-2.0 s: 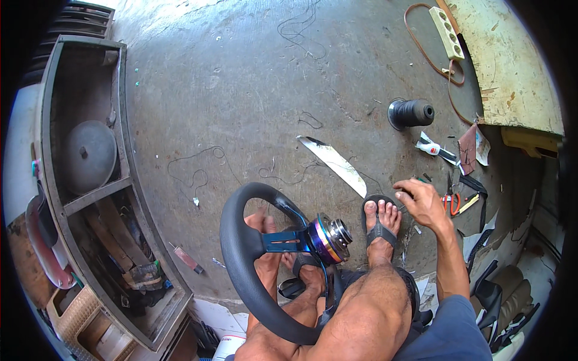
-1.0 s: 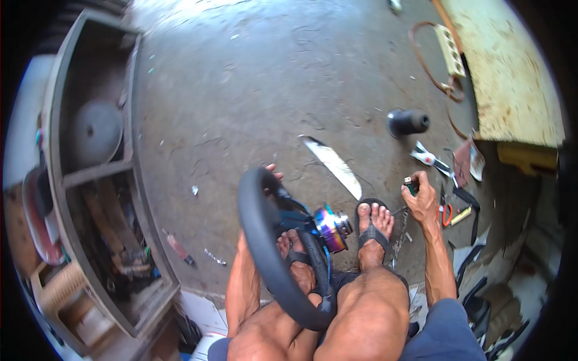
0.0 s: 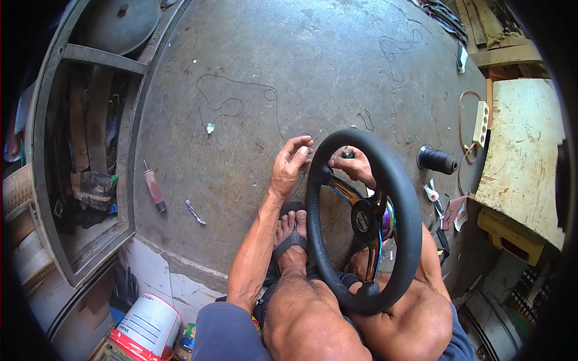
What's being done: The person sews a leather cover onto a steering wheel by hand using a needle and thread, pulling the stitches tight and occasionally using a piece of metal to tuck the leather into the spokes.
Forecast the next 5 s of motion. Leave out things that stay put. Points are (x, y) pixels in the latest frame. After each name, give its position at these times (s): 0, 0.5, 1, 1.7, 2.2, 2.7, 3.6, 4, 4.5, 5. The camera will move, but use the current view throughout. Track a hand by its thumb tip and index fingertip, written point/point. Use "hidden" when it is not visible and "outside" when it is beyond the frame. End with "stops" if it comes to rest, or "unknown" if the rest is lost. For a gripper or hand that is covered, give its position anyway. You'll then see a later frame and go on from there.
black steering wheel with iridescent hub: (364, 221) (360, 222) (358, 223) (358, 223) (357, 224) (357, 224) (358, 224) (355, 222) (350, 222) (350, 223)
green lighter: (348, 153) (344, 156) (379, 141) (361, 161) (346, 178) (341, 174) (351, 174) (391, 198) (428, 221) (428, 221)
left hand: (303, 148)/(308, 139) (299, 153)/(304, 144) (287, 156)/(291, 147) (314, 163)/(313, 154) (316, 166)/(313, 155) (316, 166)/(313, 155) (326, 171)/(315, 156) (329, 176)/(310, 154) (313, 182)/(305, 166) (318, 160)/(313, 158)
right hand: (329, 162)/(330, 160) (327, 168)/(326, 152) (363, 149)/(364, 151) (341, 159)/(341, 179) (340, 164)/(338, 181) (338, 165)/(335, 180) (341, 162)/(336, 176) (378, 173)/(368, 181) (370, 185)/(372, 166) (335, 176)/(331, 173)

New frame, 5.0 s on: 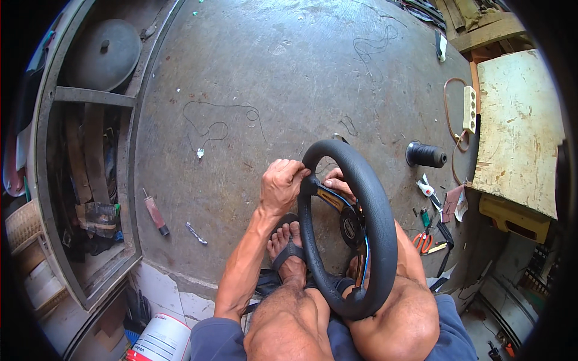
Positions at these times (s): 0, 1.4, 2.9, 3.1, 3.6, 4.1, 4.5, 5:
black sewing thread: hidden (390, 170) (390, 180) (390, 181) (390, 182) (389, 186) (391, 196) (391, 196)
left hand: (308, 171)/(303, 169) (321, 182)/(322, 175) (315, 183)/(320, 177) (316, 182)/(320, 176) (312, 177)/(311, 170) (319, 179)/(316, 175) (314, 179)/(313, 174) (315, 184)/(320, 178)
right hand: (329, 184)/(325, 181) (409, 172)/(409, 169) (404, 185)/(403, 184) (404, 186)/(403, 186) (404, 188)/(403, 187) (404, 191)/(402, 190) (405, 197)/(404, 197) (403, 197)/(402, 197)

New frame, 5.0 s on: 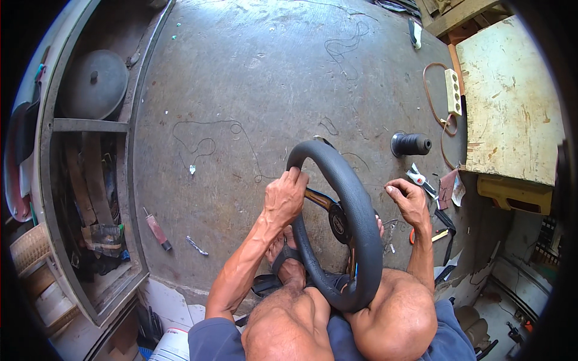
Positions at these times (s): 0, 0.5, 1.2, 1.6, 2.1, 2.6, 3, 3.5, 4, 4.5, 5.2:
black sewing thread: (377, 190) (380, 195) (382, 195) (387, 188) (345, 192) (298, 195) (262, 197) (226, 206) hidden hidden hidden
left hand: (301, 188)/(305, 181) (295, 187)/(292, 180) (293, 189)/(294, 185) (276, 187)/(275, 191) (289, 168)/(290, 163) (284, 189)/(287, 186) (203, 219)/(208, 216) (154, 221)/(157, 217) (176, 206)/(175, 201) (334, 183)/(330, 172) (257, 183)/(255, 176)
right hand: (390, 189)/(389, 189) (391, 194)/(391, 194) (395, 194)/(395, 194) (415, 190)/(414, 187) (461, 163)/(460, 156) (362, 181)/(359, 177) (398, 177)/(398, 174) (419, 173)/(419, 169) (427, 185)/(427, 180) (344, 192)/(344, 184) (419, 230)/(420, 229)

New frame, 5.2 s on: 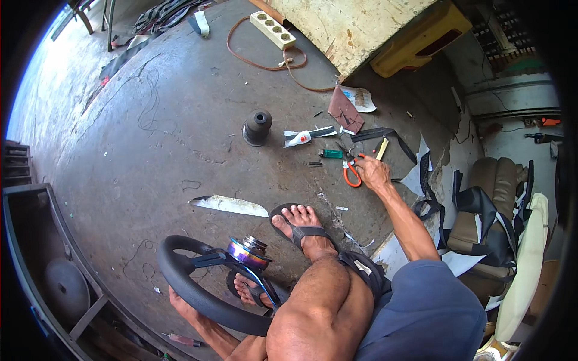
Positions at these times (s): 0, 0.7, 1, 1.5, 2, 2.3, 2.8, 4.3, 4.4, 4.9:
sewing needle: hidden hidden hidden hidden (188, 322) (150, 316) (138, 304) (139, 306) (138, 303) (138, 296)
black sewing thread: hidden hidden (185, 300) (220, 286) (198, 292) (192, 306) (171, 323) (163, 319) (162, 318) (157, 314)
left hand: (183, 274)/(180, 269) (175, 297)/(177, 294) (195, 326)/(194, 323) (268, 294)/(269, 289) (249, 302)/(250, 298) (208, 319)/(209, 315) (132, 320)/(130, 314) (145, 310)/(144, 303) (144, 308)/(144, 301) (148, 301)/(149, 291)
right hand: (359, 165)/(360, 163) (375, 179)/(378, 174) (338, 125)/(339, 125) (204, 312)/(203, 302) (183, 320)/(183, 315) (149, 314)/(149, 308) (140, 299)/(137, 288) (135, 303)/(131, 297) (134, 302)/(130, 296) (110, 296)/(121, 298)

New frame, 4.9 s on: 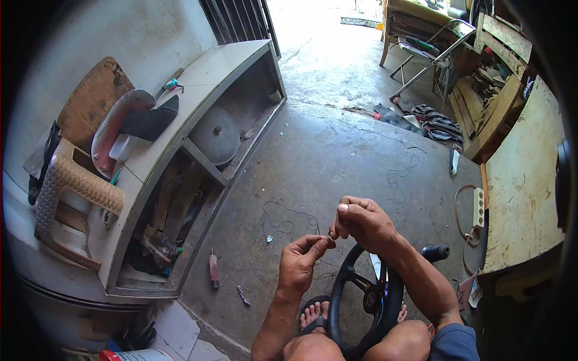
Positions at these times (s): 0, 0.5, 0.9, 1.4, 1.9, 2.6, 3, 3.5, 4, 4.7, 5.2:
sewing needle: (319, 231) (317, 237) (320, 234) (312, 221) (319, 224) (328, 221) (330, 221) (330, 220) (331, 224) (332, 226) (326, 225)
black sewing thread: (323, 253) (321, 231) (320, 246) (321, 242) (327, 227) (332, 228) (333, 228) stops
left hand: (324, 241)/(327, 240) (320, 248)/(325, 246) (314, 235)/(318, 231) (318, 230)/(320, 224) (321, 230)/(321, 220) (335, 233)/(332, 222) (336, 232)/(334, 223) (336, 233)/(334, 223) (335, 233)/(333, 223) (336, 234)/(333, 223) (331, 237)/(330, 224)
right hand: (341, 211)/(338, 220) (336, 219)/(329, 212) (329, 229)/(331, 188) (330, 234)/(326, 213) (336, 218)/(335, 211) (336, 217)/(336, 214) stops

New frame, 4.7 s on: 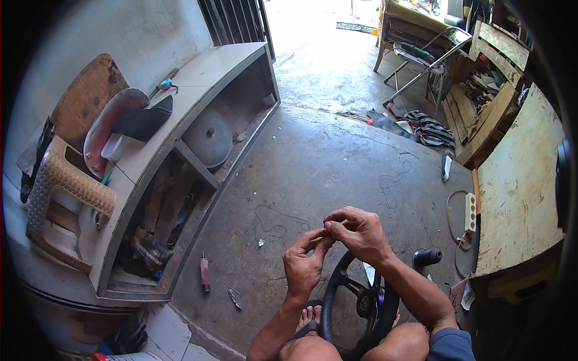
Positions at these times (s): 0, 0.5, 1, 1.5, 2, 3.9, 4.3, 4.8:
sewing needle: (325, 230) (319, 230) (314, 229) (311, 232) (311, 228) (320, 245) (312, 241) (315, 236)
black sewing thread: (326, 230) (328, 228) (327, 226) (307, 226) (317, 228) (344, 231) (335, 230) (319, 228)
left hand: (330, 238)/(326, 228) (325, 241)/(323, 228) (319, 238)/(317, 233) (316, 237)/(306, 220) (320, 238)/(321, 234) (317, 250)/(319, 246) (316, 251)/(322, 252) (321, 246)/(323, 242)
right hand: (329, 225)/(327, 220) (333, 224)/(330, 221) (343, 213)/(338, 214) (326, 232)/(325, 220) (330, 225)/(329, 222) (373, 183)/(367, 184) (359, 197)/(355, 201) (329, 230)/(329, 228)

